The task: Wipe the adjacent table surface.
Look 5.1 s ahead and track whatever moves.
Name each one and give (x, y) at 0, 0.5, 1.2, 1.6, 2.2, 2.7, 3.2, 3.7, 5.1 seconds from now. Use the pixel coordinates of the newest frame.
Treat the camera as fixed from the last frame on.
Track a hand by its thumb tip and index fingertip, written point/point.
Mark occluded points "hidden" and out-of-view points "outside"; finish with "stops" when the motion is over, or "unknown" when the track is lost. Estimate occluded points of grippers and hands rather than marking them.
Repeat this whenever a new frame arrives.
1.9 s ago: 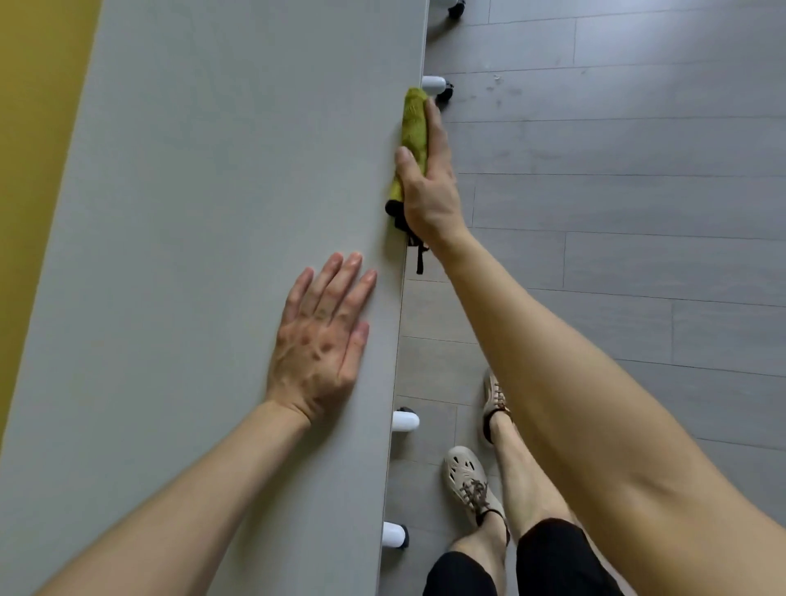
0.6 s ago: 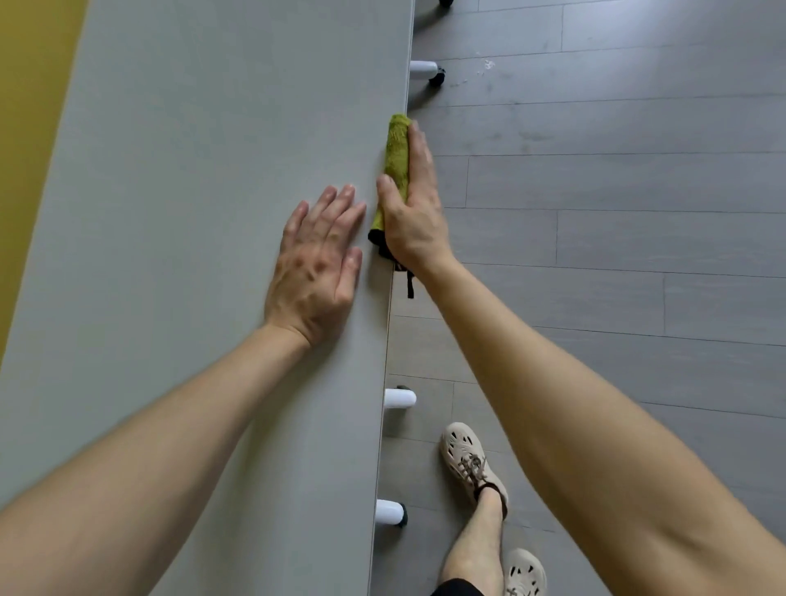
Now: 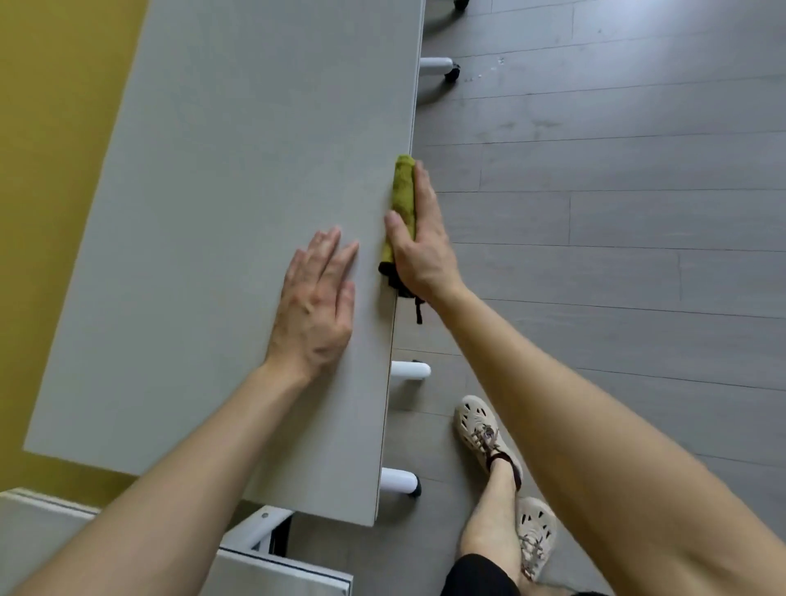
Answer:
yellow-green cleaning cloth with black trim: (402, 215) (378, 420) (383, 365) (383, 367) (389, 497) outside (155, 567) outside (124, 458)
left hand: (345, 277)/(349, 238) (334, 349)/(336, 304) (335, 350)/(336, 306) (336, 351)/(336, 305) (345, 359)/(349, 312) outside/(348, 560) outside/(105, 545) (34, 530)/(60, 528) (123, 447)/(94, 482)
right hand: (387, 212)/(416, 162) (360, 417)/(390, 352) (365, 368)/(396, 308) (368, 380)/(405, 322) (378, 500)/(402, 433) outside (177, 524)/(172, 490) outside (145, 401)/(115, 406)

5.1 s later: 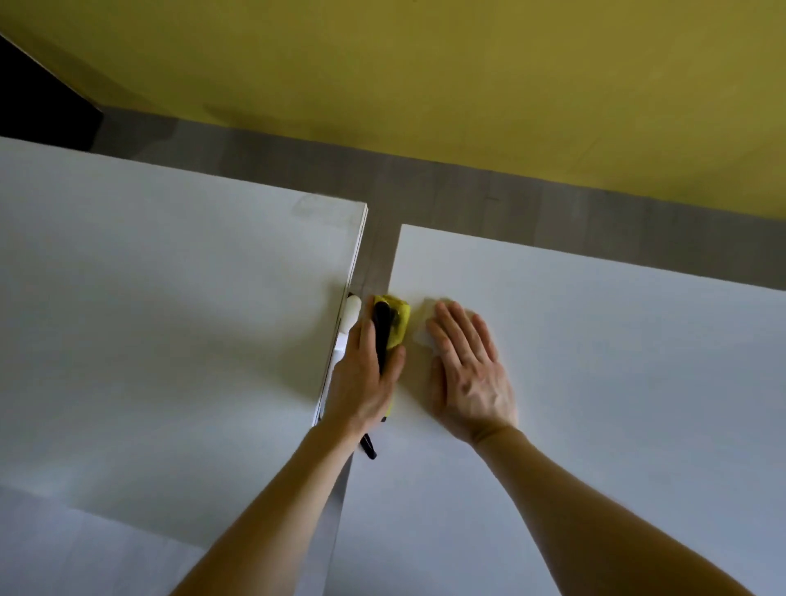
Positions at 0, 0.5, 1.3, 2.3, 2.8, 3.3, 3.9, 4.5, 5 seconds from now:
yellow-green cleaning cloth with black trim: (391, 334) (400, 310) (414, 248) (386, 353) (357, 509) (358, 496) (372, 445) (364, 475) (387, 380)
left hand: (401, 340)/(372, 299) (407, 316)/(392, 278) (416, 255)/(412, 214) (394, 358)/(390, 322) (367, 518)/(363, 471) (363, 499)/(359, 456) (377, 454)/(372, 409) (368, 480)/(366, 440) (388, 392)/(386, 353)
right hand: (440, 354)/(438, 317) (442, 352)/(441, 315) (442, 351)/(441, 312) (434, 394)/(446, 358) (438, 394)/(449, 358) (446, 479)/(466, 438) (452, 474)/(467, 434) (457, 448)/(476, 411) (455, 453)/(471, 415)

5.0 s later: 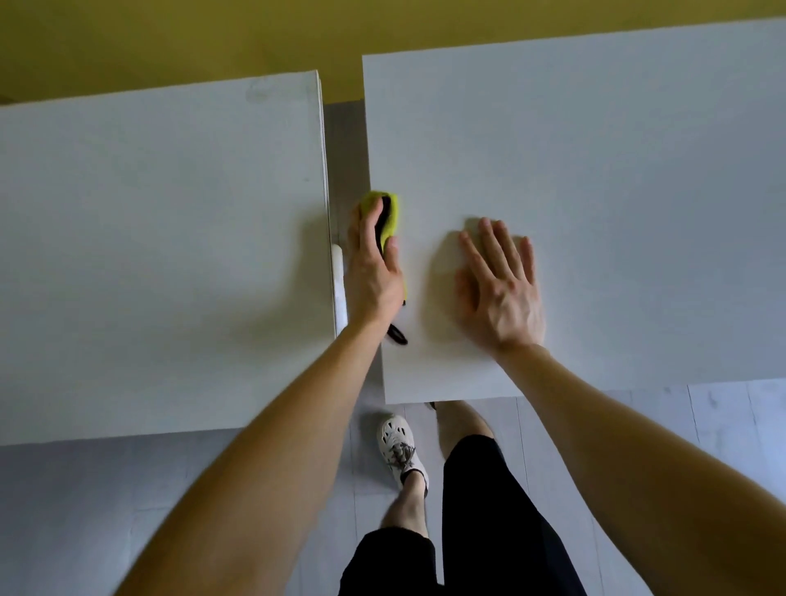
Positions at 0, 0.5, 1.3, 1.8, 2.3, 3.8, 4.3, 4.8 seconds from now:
yellow-green cleaning cloth with black trim: (386, 230) (385, 245) (378, 135) (381, 183) (374, 179) (460, 71) (394, 77) (366, 114)
left hand: (390, 239)/(377, 206) (391, 249)/(377, 216) (382, 140)/(369, 114) (388, 189)/(374, 162) (375, 191)/(361, 147) (402, 172)/(390, 138) stops
right hand: (468, 269)/(472, 227) (459, 266)/(465, 232) (442, 188)/(464, 135) (444, 207)/(465, 150) (445, 201)/(460, 150) (449, 64)/(454, 52) (391, 70)/(387, 57) (347, 58)/(353, 69)

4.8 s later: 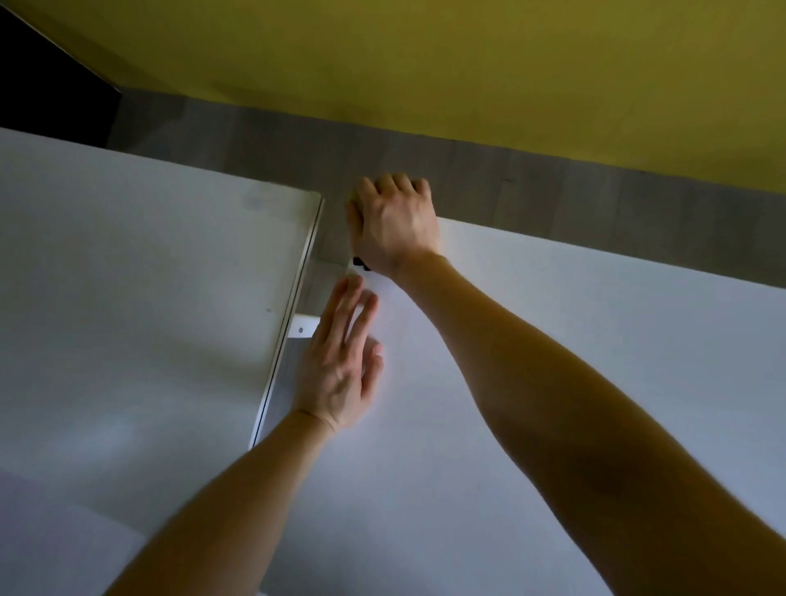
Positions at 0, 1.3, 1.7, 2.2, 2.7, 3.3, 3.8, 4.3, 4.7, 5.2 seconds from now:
yellow-green cleaning cloth with black trim: (360, 256) (501, 245) outside (597, 262) (529, 246) (672, 280) outside (627, 270) outside outside
left hand: (375, 339)/(368, 293) (478, 327)/(458, 279) (517, 342)/(511, 286) (510, 335)/(491, 285) (516, 332)/(506, 283) (522, 334)/(524, 284) (523, 329)/(531, 286) (649, 429)/(612, 312) (729, 469)/(761, 321) (740, 471)/(771, 321)
right hand: (350, 201)/(364, 201) (498, 231)/(507, 235) outside (591, 253)/(594, 250) (522, 230)/(530, 240) (683, 262)/(681, 269) outside (630, 262)/(632, 263) outside outside

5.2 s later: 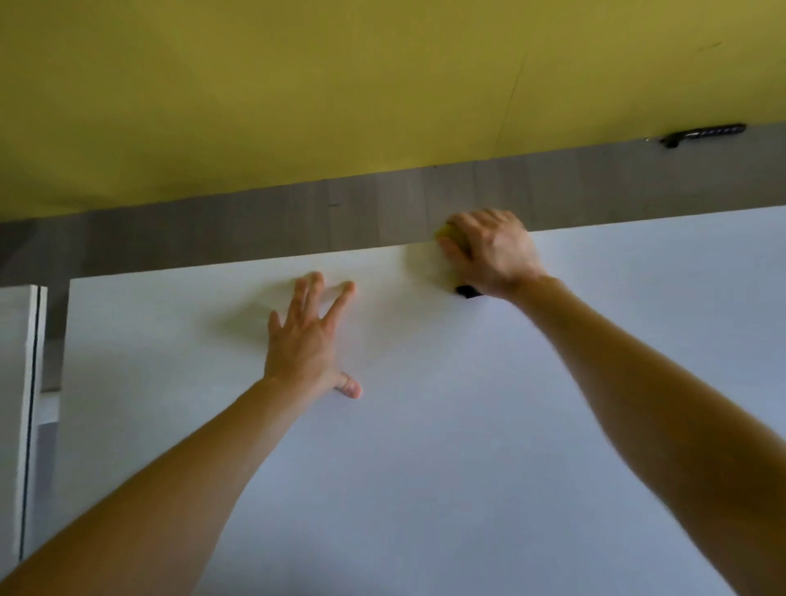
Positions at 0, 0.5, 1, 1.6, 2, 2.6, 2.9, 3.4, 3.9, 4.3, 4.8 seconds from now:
yellow-green cleaning cloth with black trim: (457, 243) (342, 260) (467, 245) (544, 237) (419, 252) (520, 241) (734, 213) (626, 227) (525, 243) (770, 213) (688, 219)
left hand: (370, 387)/(349, 274) (373, 388)/(337, 274) (372, 389)/(341, 272) (370, 386)/(337, 273) (374, 393)/(337, 276) (572, 369)/(509, 261) (570, 372)/(509, 261) (569, 371)/(510, 261) (570, 368)/(508, 260) (565, 372)/(506, 262) (684, 379)/(637, 252)
right hand: (447, 236)/(456, 235) (331, 252)/(348, 255) (465, 231)/(474, 237) (545, 224)/(547, 232) (412, 248)/(422, 244) (513, 231)/(517, 237) (743, 198)/(739, 208) (621, 220)/(625, 222) (522, 224)/(529, 235) (775, 198)/(769, 202) (686, 220)/(681, 215)

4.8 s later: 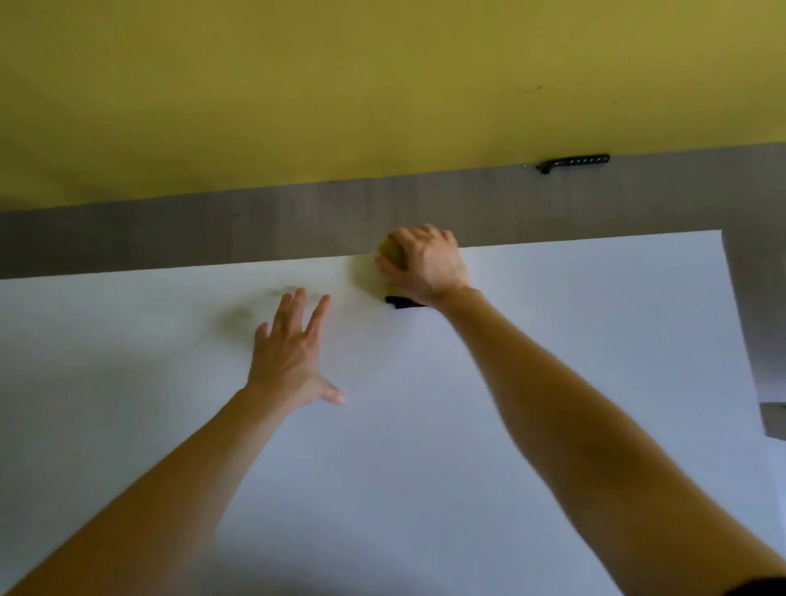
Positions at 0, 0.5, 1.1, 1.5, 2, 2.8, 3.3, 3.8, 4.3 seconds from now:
yellow-green cleaning cloth with black trim: (394, 257) (401, 261) (489, 251) (481, 250) (376, 262) (493, 254) (568, 246) (668, 239) (686, 239)
left hand: (355, 396)/(326, 286) (387, 385)/(364, 280) (389, 386)/(367, 276) (390, 384)/(364, 276) (389, 384)/(359, 283) (518, 378)/(503, 283) (559, 380)/(573, 267) stops
right hand: (383, 258)/(396, 252) (393, 259)/(411, 258) (490, 237)/(501, 245) (473, 244)/(484, 241) (366, 258)/(379, 258) (493, 256)/(501, 249) (570, 242)/(576, 246) (668, 224)/(669, 234) (697, 230)/(697, 233)

